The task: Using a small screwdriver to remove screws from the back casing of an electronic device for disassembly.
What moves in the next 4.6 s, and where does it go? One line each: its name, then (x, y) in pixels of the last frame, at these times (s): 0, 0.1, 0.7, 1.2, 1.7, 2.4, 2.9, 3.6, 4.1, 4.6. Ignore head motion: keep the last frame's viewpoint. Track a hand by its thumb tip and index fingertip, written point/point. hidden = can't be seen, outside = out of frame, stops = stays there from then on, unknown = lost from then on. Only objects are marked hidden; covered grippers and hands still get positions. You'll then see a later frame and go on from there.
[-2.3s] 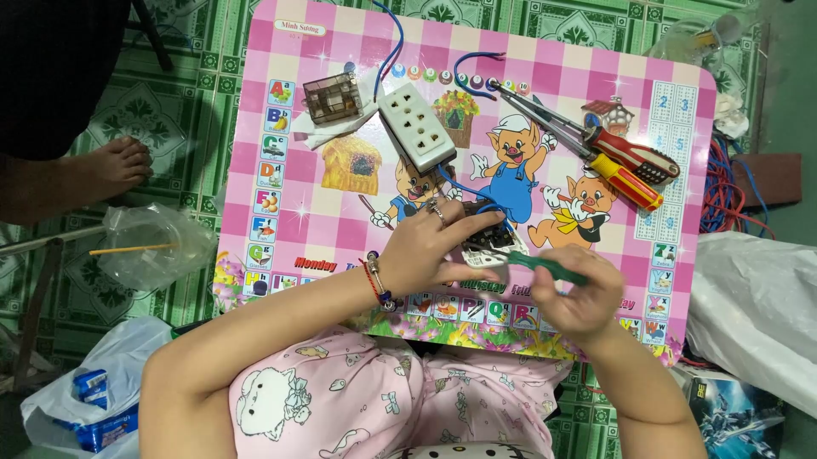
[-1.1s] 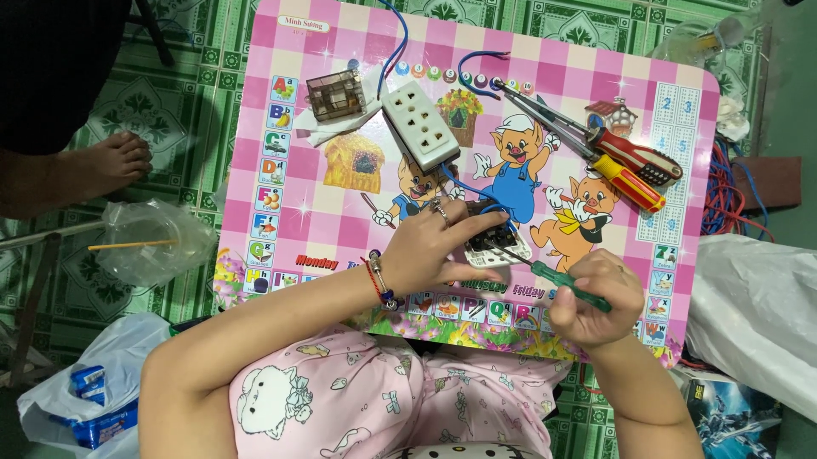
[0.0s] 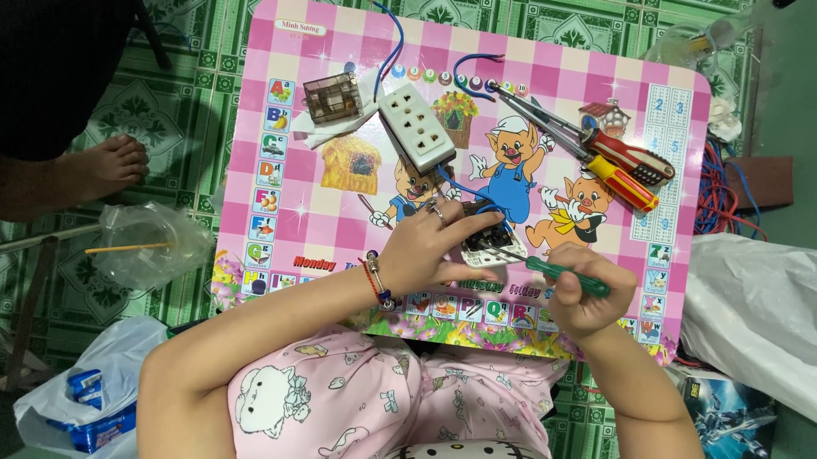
green-handled screwdriver: (551, 269) (549, 273) (533, 273) (526, 245) (527, 251) (549, 240) (545, 234) (548, 240) (543, 237) (542, 237)
left hand: (495, 277)/(498, 217) (495, 277)/(498, 217) (495, 275)/(498, 213) (493, 269)/(494, 206) (492, 263)/(495, 203) stops
right hand: (566, 274)/(574, 274) (564, 277)/(574, 279) (520, 274)/(543, 283) (505, 244)/(530, 235) (516, 257)/(531, 241) (547, 238)/(561, 229) (527, 226)/(541, 225) (535, 238)/(553, 228) (527, 229)/(543, 227) (529, 229)/(545, 228)

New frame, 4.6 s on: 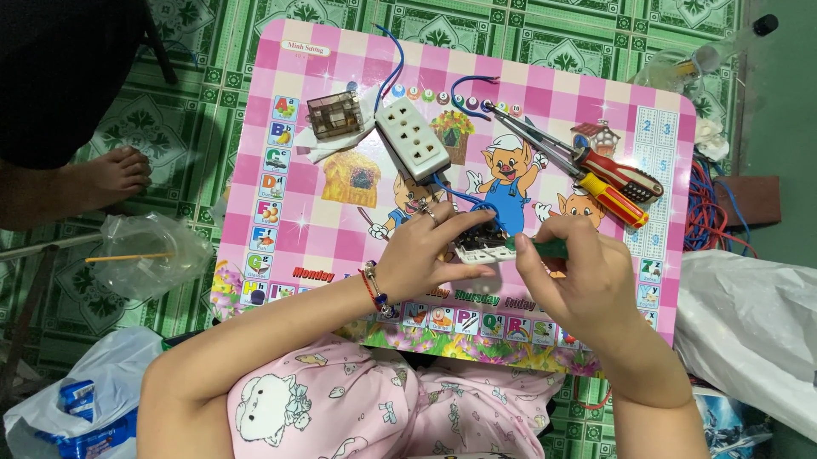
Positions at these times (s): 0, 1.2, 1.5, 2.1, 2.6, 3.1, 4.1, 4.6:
right hand: (524, 240)/(540, 238) (520, 233)/(534, 234) (521, 233)/(538, 236) (513, 235)/(539, 238) (506, 256)/(524, 240) (510, 255)/(530, 245) (520, 257)/(524, 241) (514, 261)/(524, 239)

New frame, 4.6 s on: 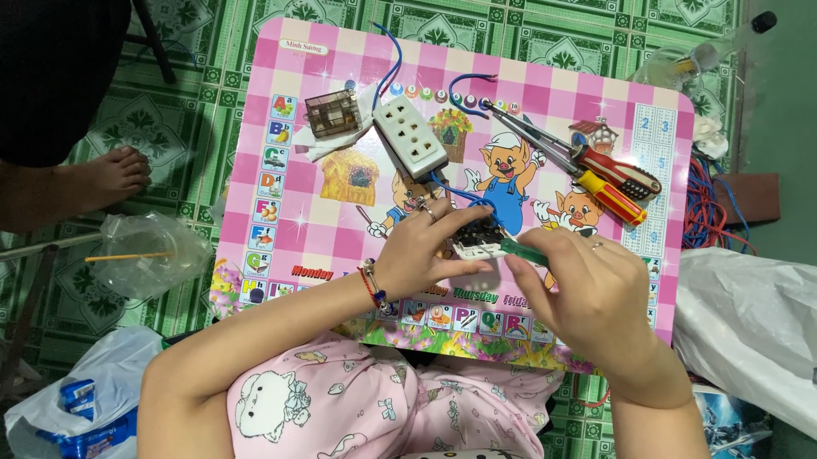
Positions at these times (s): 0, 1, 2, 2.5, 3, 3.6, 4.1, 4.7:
right hand: (512, 259)/(521, 237) (513, 250)/(516, 229) (517, 243)/(526, 237) (515, 256)/(525, 245) (515, 250)/(525, 240) (524, 249)/(535, 241) stops

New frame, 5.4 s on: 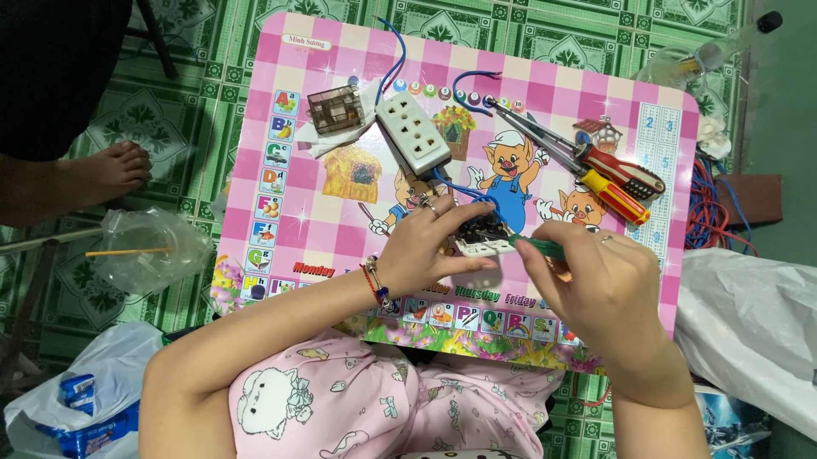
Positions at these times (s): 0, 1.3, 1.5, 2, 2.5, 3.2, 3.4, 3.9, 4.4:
green-handled screwdriver: (536, 246) hidden hidden hidden hidden (552, 204) (547, 181) (542, 176) (529, 208)
left hand: (490, 266)/(490, 208) (490, 266)/(488, 207) (490, 267)/(490, 209) (490, 270)/(491, 211) (488, 263)/(487, 205) (485, 259)/(487, 201) (470, 253)/(478, 204) stops
right hand: (526, 247)/(541, 235) (483, 229)/(488, 231) (480, 235)/(491, 240) (483, 239)/(486, 243) (489, 225)/(482, 226) (522, 190)/(521, 187) (525, 186)/(524, 180) (526, 180)/(526, 179) (494, 215)/(491, 204)

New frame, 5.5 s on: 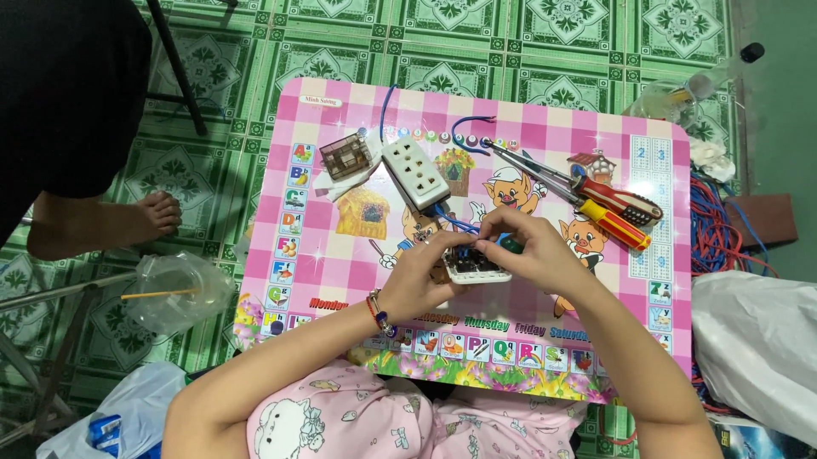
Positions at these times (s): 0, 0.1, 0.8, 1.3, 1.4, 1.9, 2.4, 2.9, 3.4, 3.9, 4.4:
green-handled screwdriver: (511, 244) (509, 243) (516, 236) (514, 234) (511, 233) (520, 239) (509, 236) (520, 231) (515, 241) (518, 246) (524, 265)
opened white socket with black interior: (476, 264) (474, 262) (477, 262) (477, 261) (476, 262) (476, 258) (467, 258) (479, 262) (479, 268) (479, 266) (483, 283)
right hand: (483, 247)/(479, 237) (482, 244)/(469, 232) (485, 247)/(474, 240) (480, 240)/(469, 235) (477, 242)/(466, 236) (485, 237)/(475, 233) (467, 256)/(464, 237) (485, 244)/(484, 248) (487, 247)/(483, 249) (481, 242)/(475, 243) (486, 260)/(479, 260)

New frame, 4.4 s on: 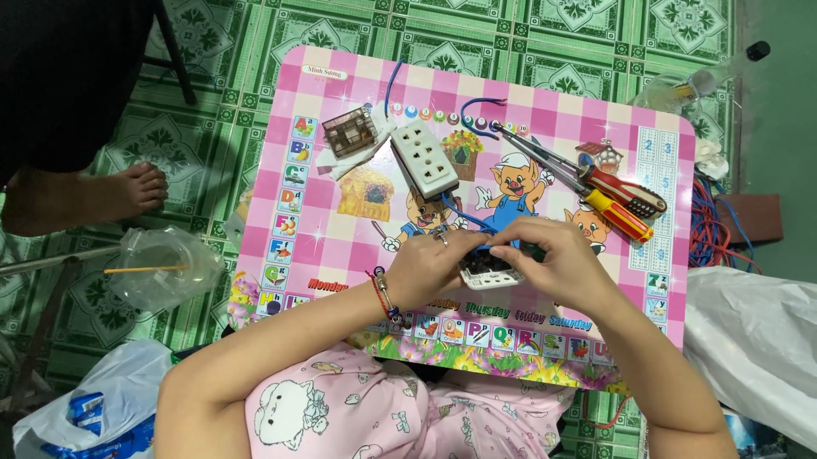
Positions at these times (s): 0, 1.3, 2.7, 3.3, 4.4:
green-handled screwdriver: (534, 252) (564, 268) hidden hidden hidden
opened white socket with black interior: (489, 269) (490, 287) (484, 278) (490, 277) (491, 271)
left hand: (475, 274)/(485, 239) (488, 278)/(494, 259) (486, 285)/(496, 259) (481, 272)/(481, 263) (484, 289)/(489, 260)
right hand: (495, 246)/(487, 245) (508, 266)/(508, 266) (499, 267)/(502, 265) (487, 280)/(499, 271) (486, 278)/(501, 264)

